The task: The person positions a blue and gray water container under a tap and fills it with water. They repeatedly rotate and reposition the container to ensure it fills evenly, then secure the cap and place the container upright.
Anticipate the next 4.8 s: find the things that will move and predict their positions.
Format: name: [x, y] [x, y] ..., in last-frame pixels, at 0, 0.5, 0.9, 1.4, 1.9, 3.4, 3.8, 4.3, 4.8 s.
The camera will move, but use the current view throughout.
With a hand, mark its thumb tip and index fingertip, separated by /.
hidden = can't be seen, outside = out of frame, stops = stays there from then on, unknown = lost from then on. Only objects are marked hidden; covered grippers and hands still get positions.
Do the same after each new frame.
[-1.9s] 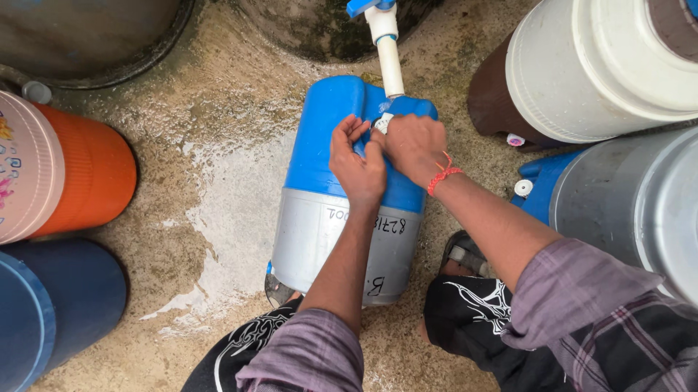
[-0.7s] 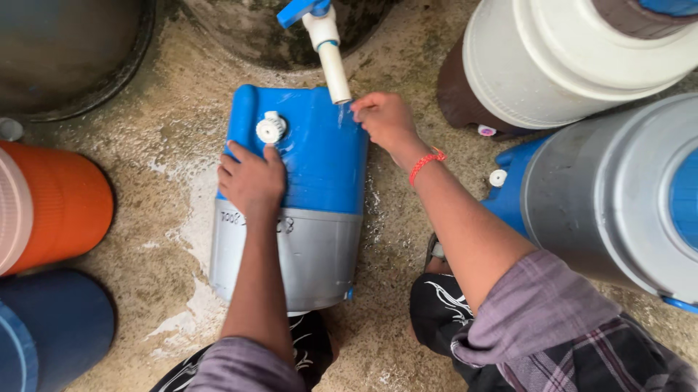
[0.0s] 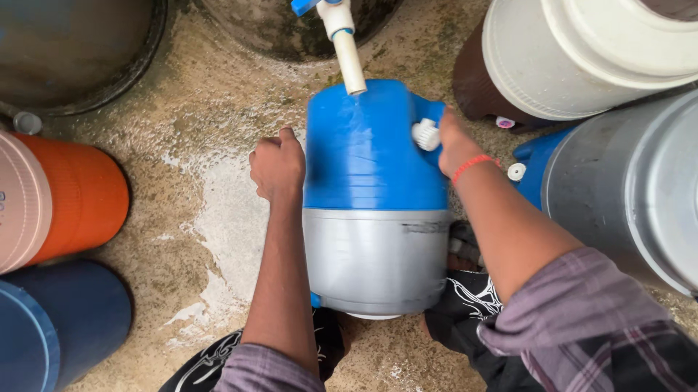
blue and gray water jug: [376, 201] [295, 206] [380, 199] [327, 207] [357, 201] [374, 198] [370, 198] [363, 200] [332, 175]
left hand: [287, 129]/[280, 143] [251, 130]/[230, 155] [277, 112]/[277, 132] [263, 145]/[246, 163] [242, 111]/[274, 146] [293, 156]/[274, 177] [291, 181]/[310, 191] [324, 131]/[298, 160] [365, 101]/[332, 94]
right hand: [447, 97]/[429, 115] [408, 94]/[393, 117] [445, 109]/[428, 129] [404, 83]/[388, 118] [419, 103]/[414, 123] [427, 109]/[436, 123] [386, 121]/[398, 126] [434, 133]/[411, 149] [417, 203]/[398, 211]

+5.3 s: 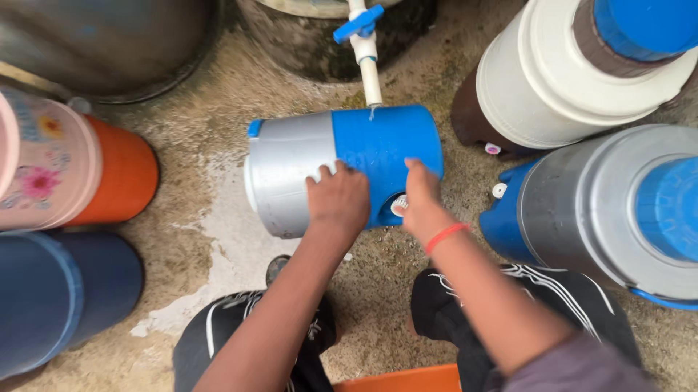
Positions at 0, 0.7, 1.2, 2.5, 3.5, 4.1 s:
blue and gray water jug: [342, 170] [345, 184] [346, 186] [337, 171] [344, 198] [345, 180]
left hand: [354, 198]/[350, 185] [338, 194]/[301, 161] [292, 178]/[254, 185] [358, 185]/[320, 146] [387, 260]/[362, 232] [386, 224]/[358, 186]
right hand: [407, 158]/[411, 168] [419, 175]/[435, 148] [420, 165]/[439, 163] [395, 191]/[417, 142] [395, 172]/[413, 145] [359, 137]/[367, 126]

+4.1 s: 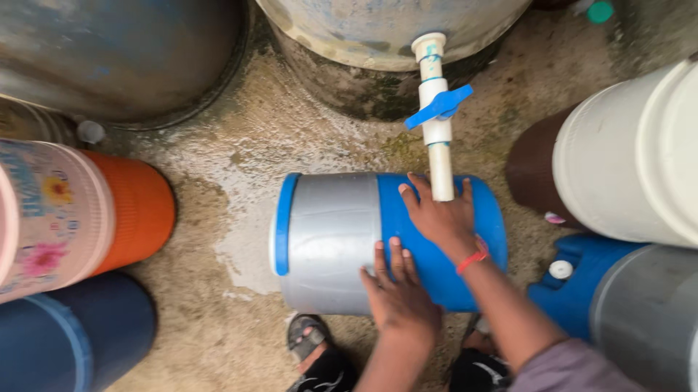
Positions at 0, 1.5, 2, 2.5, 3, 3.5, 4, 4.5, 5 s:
blue and gray water jug: [387, 244] [370, 239] [370, 236] [378, 242] [379, 240] [379, 238] [376, 240] [376, 266] [374, 271]
left hand: [436, 307]/[403, 254] [385, 282]/[379, 240] [375, 284]/[371, 237] [381, 282]/[383, 231] [379, 277]/[384, 228] [382, 274]/[389, 228] [402, 255]/[394, 236] [427, 265]/[424, 226] [429, 231]/[412, 201]
right hand: [406, 195]/[414, 178] [458, 275]/[478, 232] [438, 283]/[445, 235] [482, 251]/[483, 223] [475, 254]/[477, 229] [469, 246]/[469, 225] [439, 256]/[446, 226] [431, 292]/[445, 228] [425, 319]/[437, 236]

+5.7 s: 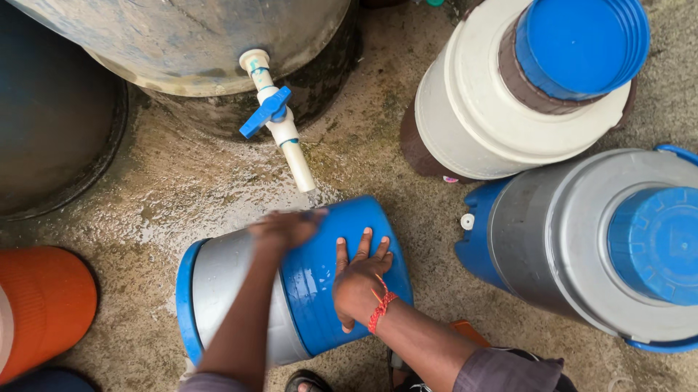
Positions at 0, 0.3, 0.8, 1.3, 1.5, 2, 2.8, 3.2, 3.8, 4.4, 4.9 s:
blue and gray water jug: [292, 283] [292, 284] [295, 284] [291, 282] [293, 284] [296, 277] [292, 283] [295, 275] [306, 282] [311, 279] [316, 277]
left hand: [324, 210]/[301, 213] [370, 205]/[351, 195] [366, 217]/[363, 190] [360, 210]/[337, 203] [388, 212]/[380, 191] [308, 290]/[285, 267] [319, 304]/[284, 255] [322, 312]/[293, 259] [343, 317]/[303, 258] [350, 316]/[308, 253] [358, 313]/[314, 251]
right hand: [349, 333]/[345, 237] [351, 328]/[344, 236] [351, 325]/[342, 238] [350, 326]/[341, 235] [352, 322]/[341, 238] [341, 306]/[338, 220] [326, 202]/[328, 199] [242, 272]/[226, 252] [224, 257]/[234, 232] [234, 257]/[253, 227] [372, 226]/[376, 198]

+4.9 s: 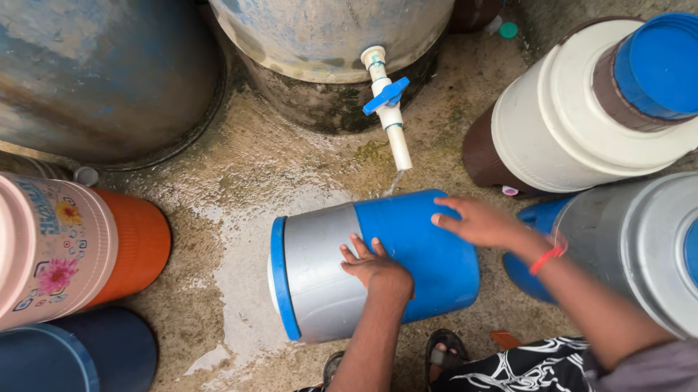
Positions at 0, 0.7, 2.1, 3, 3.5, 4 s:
blue and gray water jug: [373, 264] [375, 264] [375, 286] [425, 255] [428, 248] [432, 243]
left hand: [411, 302]/[372, 240] [397, 287]/[370, 237] [286, 244]/[273, 261] [357, 230]/[328, 204] [351, 208]/[330, 201] [347, 210]/[335, 222]
right hand: [436, 221]/[437, 200] [366, 203]/[365, 199] [429, 230]/[436, 231] [478, 202]/[496, 193] [389, 203]/[395, 178] [356, 199]/[343, 177]

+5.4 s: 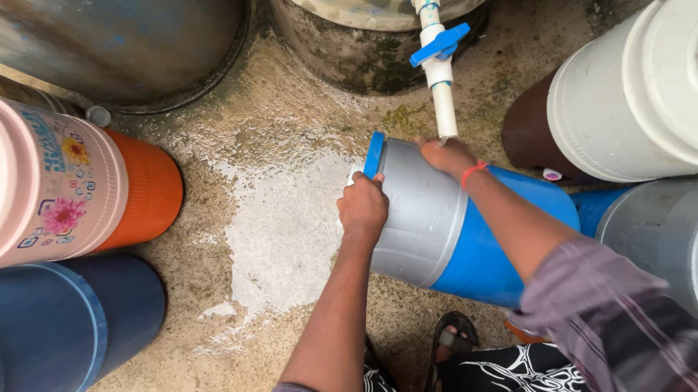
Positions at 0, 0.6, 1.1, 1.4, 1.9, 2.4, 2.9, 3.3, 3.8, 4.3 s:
blue and gray water jug: [464, 220] [460, 223] [436, 226] [402, 224] [366, 201] [371, 205] [344, 215] [346, 211] [354, 224] [360, 234]
left hand: [381, 177]/[364, 185] [357, 167]/[333, 162] [369, 180]/[339, 194] [385, 184]/[342, 189] [365, 176]/[331, 160] [286, 208]/[283, 235] [258, 203]/[243, 228] [366, 198]/[339, 186] [414, 250]/[378, 200] [436, 272]/[395, 223]
right hand: [412, 134]/[424, 147] [449, 235]/[464, 168] [436, 209]/[499, 187] [404, 235]/[422, 244] [452, 150]/[485, 120] [465, 153]/[472, 146] [418, 187]/[435, 184] [417, 198]/[452, 185] [423, 201]/[441, 179] [434, 200]/[445, 183]

